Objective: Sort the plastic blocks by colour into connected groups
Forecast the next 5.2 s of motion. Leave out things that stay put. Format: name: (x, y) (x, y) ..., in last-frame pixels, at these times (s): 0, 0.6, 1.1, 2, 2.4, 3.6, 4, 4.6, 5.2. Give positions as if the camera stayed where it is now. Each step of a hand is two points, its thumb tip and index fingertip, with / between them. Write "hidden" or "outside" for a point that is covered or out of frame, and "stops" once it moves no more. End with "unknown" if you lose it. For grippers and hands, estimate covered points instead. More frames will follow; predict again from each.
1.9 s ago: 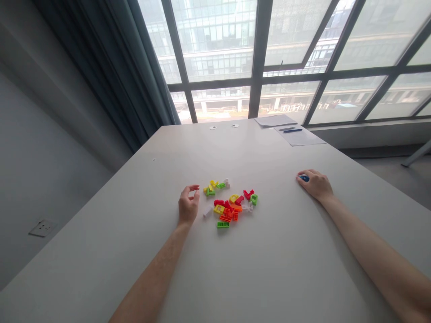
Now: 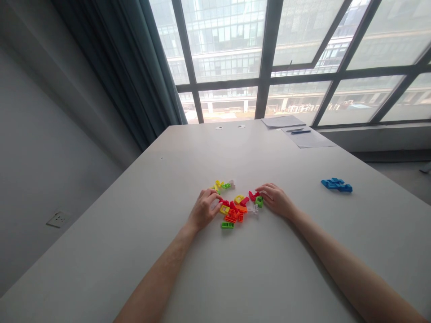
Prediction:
small red angled block: (253, 196) (254, 193) (249, 201) (242, 203) (273, 181) (278, 183) stops
left hand: (220, 202)/(222, 201) (220, 202)/(222, 199) (239, 212)/(241, 198) (242, 209)/(239, 200) (221, 197)/(223, 189) (216, 196)/(219, 193) (217, 196)/(221, 194) (218, 196)/(221, 195) (232, 206)/(233, 200)
right hand: (261, 193)/(255, 194) (260, 193)/(258, 195) (253, 200)/(250, 204) (247, 206)/(248, 203) (278, 181)/(278, 181) (278, 182)/(277, 181) (251, 202)/(246, 197) (251, 203)/(251, 203) (249, 204)/(250, 203)

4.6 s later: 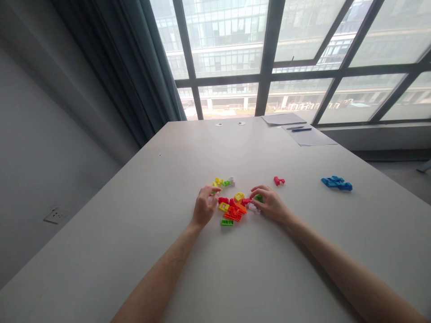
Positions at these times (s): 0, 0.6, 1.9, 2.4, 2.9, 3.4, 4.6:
narrow red block: (246, 201) (245, 199) (295, 175) (288, 180) stops
left hand: (217, 193)/(221, 192) (232, 204)/(232, 198) (226, 200)/(232, 198) (224, 198)/(230, 198) (224, 198)/(230, 198) (224, 198)/(230, 197) (222, 200)/(225, 198)
right hand: (251, 200)/(251, 200) (249, 201)/(250, 200) (299, 174)/(298, 174) (293, 178)/(293, 178) (293, 179)/(292, 178) (293, 179)/(292, 178) (262, 192)/(256, 191)

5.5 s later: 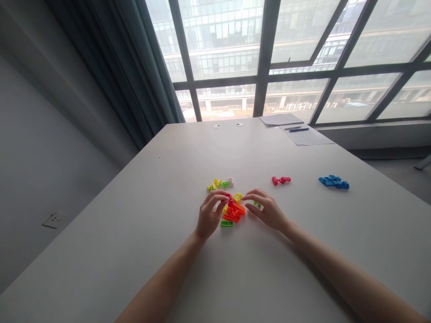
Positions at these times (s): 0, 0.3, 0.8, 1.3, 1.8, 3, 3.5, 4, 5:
red block with a square hole: (228, 197) (234, 203) (237, 202) (235, 206) (240, 204) (290, 186) stops
left hand: (226, 201)/(229, 201) (232, 206)/(234, 201) (236, 209)/(234, 199) (236, 209)/(235, 204) (238, 210)/(241, 206) (225, 199)/(225, 196) (225, 199)/(225, 195) (225, 198)/(225, 195) (229, 204)/(234, 200)
right hand: (247, 205)/(242, 202) (241, 209)/(240, 203) (244, 207)/(243, 201) (241, 210)/(237, 202) (240, 210)/(240, 202) (290, 187)/(294, 185) (290, 186)/(293, 185) (290, 186)/(292, 185) (241, 209)/(238, 206)

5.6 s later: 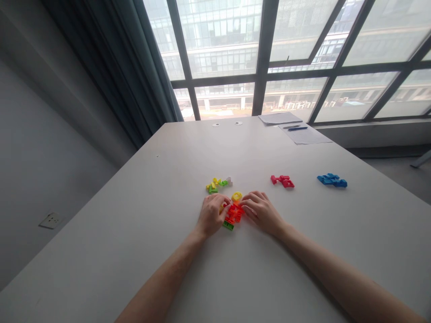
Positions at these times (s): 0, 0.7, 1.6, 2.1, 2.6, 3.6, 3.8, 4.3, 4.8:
red block with a square hole: (228, 205) (230, 202) (237, 203) (238, 204) (283, 179) (280, 185) stops
left hand: (227, 206)/(230, 206) (224, 198)/(225, 201) (236, 206)/(234, 200) (235, 206)/(235, 201) (225, 199)/(226, 196) stops
right hand: (243, 207)/(240, 208) (240, 209)/(238, 202) (242, 206)/(243, 204) (241, 208)/(239, 203) (286, 180)/(286, 178) (283, 186)/(285, 185) stops

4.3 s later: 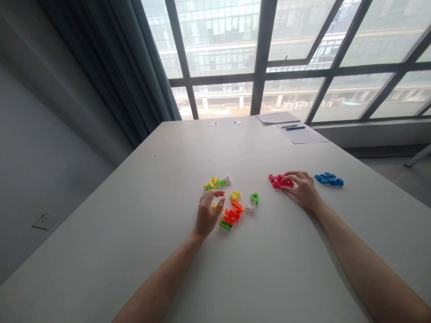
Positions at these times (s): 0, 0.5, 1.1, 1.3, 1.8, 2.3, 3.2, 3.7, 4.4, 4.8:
small red angled block: (272, 179) (272, 179) (272, 179) (272, 179) (272, 179) (272, 179) (272, 179) (272, 179) (276, 178) (285, 176)
red block with a square hole: (277, 184) (278, 182) (278, 182) (278, 181) (278, 181) (278, 181) (278, 181) (278, 181) (281, 181) (291, 179)
left hand: (222, 198)/(224, 196) (222, 198)/(224, 196) (222, 198)/(224, 195) (221, 197)/(223, 194) (211, 192)/(213, 189) (218, 197)/(220, 193) (219, 200)/(223, 197) stops
right hand: (281, 185)/(283, 183) (281, 184)/(283, 183) (285, 180)/(285, 178) (291, 176)/(287, 174) (266, 192)/(260, 192) (262, 195)/(256, 195) (259, 200)/(254, 195) (273, 178)/(269, 173) (277, 178)/(275, 175) (286, 177)/(284, 175)

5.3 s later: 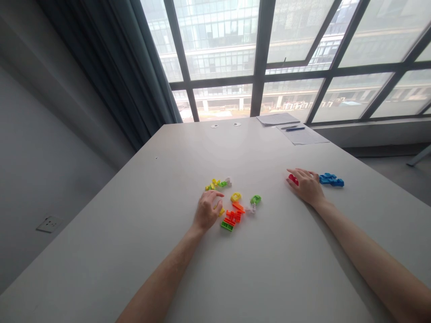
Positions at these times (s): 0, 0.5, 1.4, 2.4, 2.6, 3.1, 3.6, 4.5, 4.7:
red block with a square hole: (288, 183) (288, 183) (305, 182) (308, 181) stops
right hand: (289, 178)/(286, 172) (262, 196)/(256, 192) (311, 186)/(299, 175) (311, 184)/(307, 179) (311, 185)/(305, 178) (307, 185)/(301, 180) (270, 196)/(262, 191) (260, 205)/(257, 198) (260, 203)/(259, 197)

